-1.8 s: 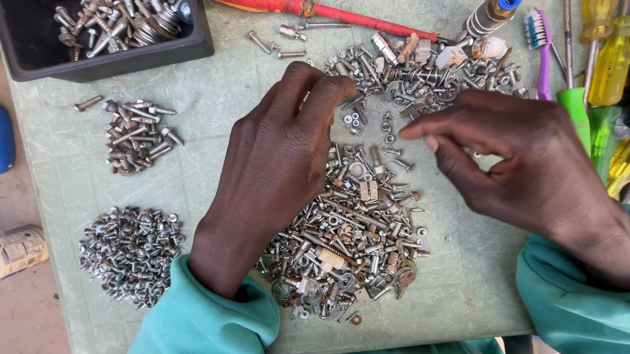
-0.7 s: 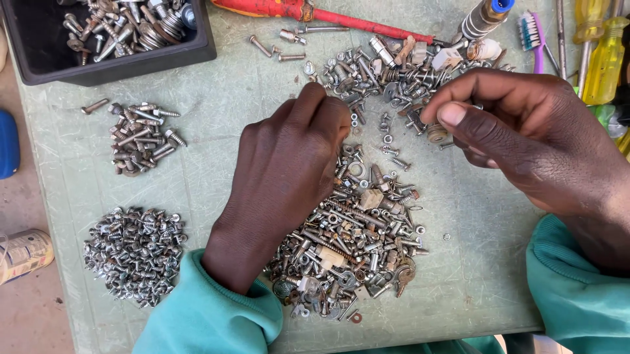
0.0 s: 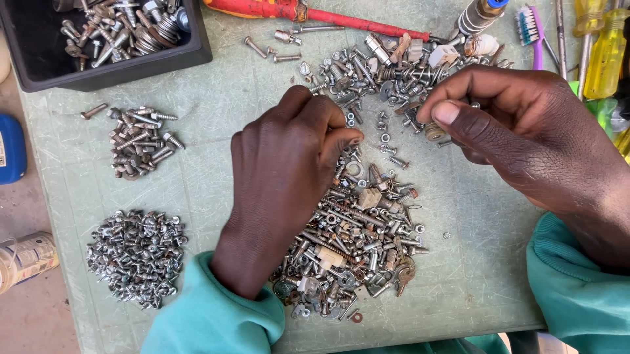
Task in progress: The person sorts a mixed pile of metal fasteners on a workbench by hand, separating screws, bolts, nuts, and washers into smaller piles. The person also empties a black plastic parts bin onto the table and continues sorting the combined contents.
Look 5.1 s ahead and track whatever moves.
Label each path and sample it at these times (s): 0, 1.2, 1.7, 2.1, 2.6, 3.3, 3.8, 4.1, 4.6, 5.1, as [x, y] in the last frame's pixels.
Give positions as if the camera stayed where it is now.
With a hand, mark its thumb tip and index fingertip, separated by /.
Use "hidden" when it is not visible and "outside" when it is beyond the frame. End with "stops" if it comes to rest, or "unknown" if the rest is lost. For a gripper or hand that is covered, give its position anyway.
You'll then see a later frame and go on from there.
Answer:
handful of small screws: [474, 105] [473, 112] [469, 118] [443, 148] hidden hidden [448, 154] hidden hidden hidden
left hand: [360, 132]/[335, 133] [361, 133]/[380, 119] [366, 159]/[367, 148] [417, 152]/[432, 108] [378, 132]/[388, 109] [351, 172]/[385, 132] [428, 148]/[420, 146] [371, 128]/[386, 110] [377, 143]/[372, 140] [384, 132]/[391, 131]
right hand: [438, 111]/[420, 120] [469, 74]/[454, 105] [463, 82]/[446, 111] [440, 117]/[402, 151] [451, 85]/[436, 121] [455, 87]/[435, 117] [454, 87]/[410, 159] [496, 50]/[500, 116] [498, 54]/[477, 124] [514, 49]/[521, 124]

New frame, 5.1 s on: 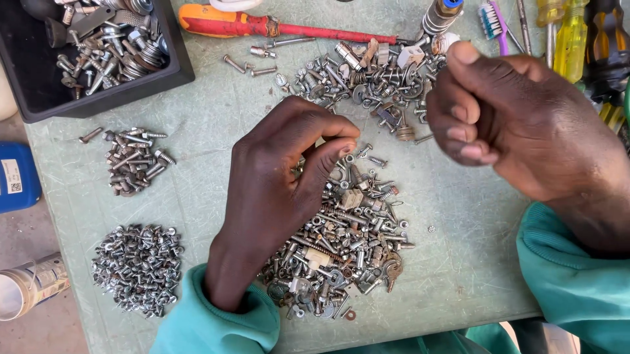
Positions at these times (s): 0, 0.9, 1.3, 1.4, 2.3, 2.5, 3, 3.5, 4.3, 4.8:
handful of small screws: hidden hidden hidden hidden [421, 126] [415, 128] hidden hidden [422, 117] [452, 134]
left hand: [347, 138]/[355, 136] [313, 126]/[315, 126] [318, 129]/[318, 129] [323, 133]/[321, 132] [346, 157]/[345, 148] [342, 156]/[345, 149] [375, 167]/[378, 132] [354, 145]/[346, 134] [342, 142]/[341, 135] [338, 150]/[341, 142]
right hand: [457, 52]/[475, 121] [392, 156]/[375, 156] [380, 217]/[352, 214] [394, 167]/[371, 160] [382, 134]/[383, 117] [382, 127]/[385, 124] [454, 65]/[452, 98] [426, 118]/[425, 122] [406, 136]/[399, 127] [406, 146]/[379, 141]

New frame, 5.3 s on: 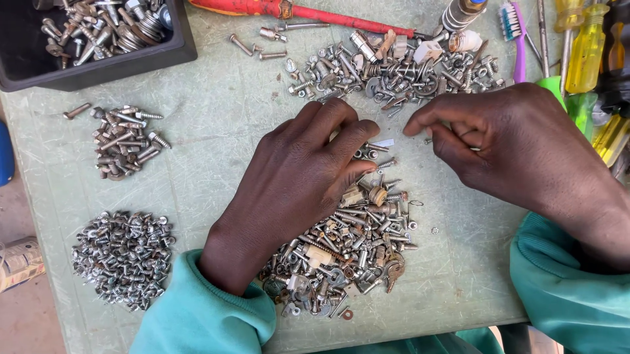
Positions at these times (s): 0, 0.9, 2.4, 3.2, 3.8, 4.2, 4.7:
handful of small screws: hidden hidden hidden hidden hidden [564, 74] [404, 182]
left hand: [375, 171]/[374, 130] [382, 169]/[358, 156] [377, 170]/[357, 156] [366, 157]/[349, 150] [302, 96]/[302, 100] [342, 116]/[355, 105] [327, 130]/[372, 167]
right hand: [437, 131]/[412, 132] [425, 123]/[411, 96] [435, 110]/[404, 105] [393, 115]/[376, 107] [435, 83]/[440, 86] [536, 33]/[526, 66] [448, 149]/[398, 167]

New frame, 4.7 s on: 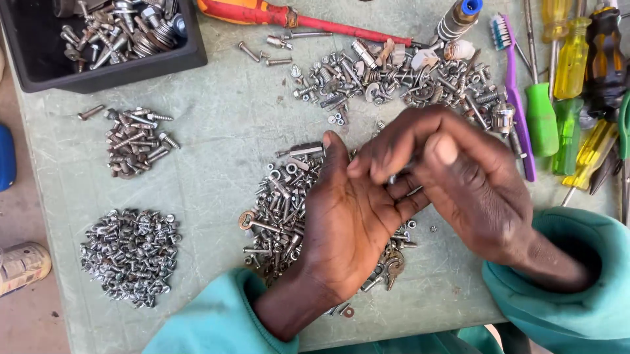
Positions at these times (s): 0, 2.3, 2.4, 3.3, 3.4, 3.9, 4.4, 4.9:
left hand: [327, 135]/[369, 170] outside outside outside/[55, 336] outside/[222, 280] [284, 149]/[340, 116] [276, 149]/[307, 130] [332, 194]/[319, 120]

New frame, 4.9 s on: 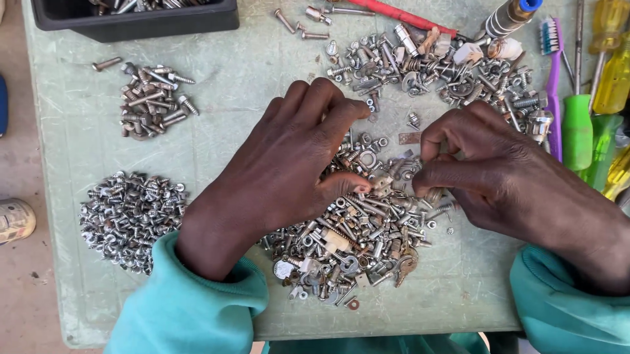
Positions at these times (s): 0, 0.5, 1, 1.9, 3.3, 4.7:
left hand: [366, 193]/[365, 114] [351, 163]/[353, 110] [344, 150]/[346, 101] [334, 149]/[333, 102] [287, 154]/[328, 106] [302, 143]/[333, 99]
right hand: [446, 167]/[420, 191] [421, 187]/[370, 202] [424, 182]/[383, 199] [370, 228]/[334, 226] [389, 161]/[340, 164] [443, 140]/[376, 128]

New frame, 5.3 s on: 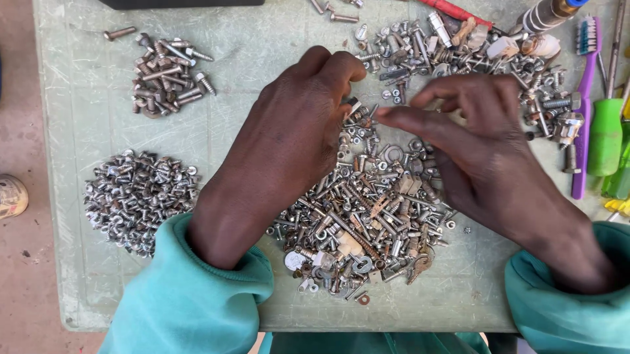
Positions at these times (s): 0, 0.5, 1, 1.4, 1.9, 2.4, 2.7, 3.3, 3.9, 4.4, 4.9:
brown round ribbed fitting: [457, 185] [457, 185] [457, 185] [457, 185] [457, 185] [457, 185] [457, 185] [442, 191] [431, 200] [429, 188] hidden
left hand: [331, 118]/[359, 82] [306, 134]/[351, 92] [342, 168]/[363, 81] [301, 110]/[351, 68] [359, 112]/[381, 89] [383, 116]/[401, 101] [400, 134]/[398, 114] [397, 126]/[399, 117] [400, 130]/[396, 123] [417, 140]/[400, 138] [458, 189]/[435, 192]
right hand: [443, 129]/[384, 115] [440, 134]/[372, 117] [465, 129]/[406, 109] [446, 165]/[393, 133] [511, 131]/[470, 106] [522, 149]/[482, 116] [531, 145]/[502, 133] [460, 212]/[443, 191] [459, 200]/[420, 169] [482, 187]/[453, 168] [626, 114]/[581, 98]

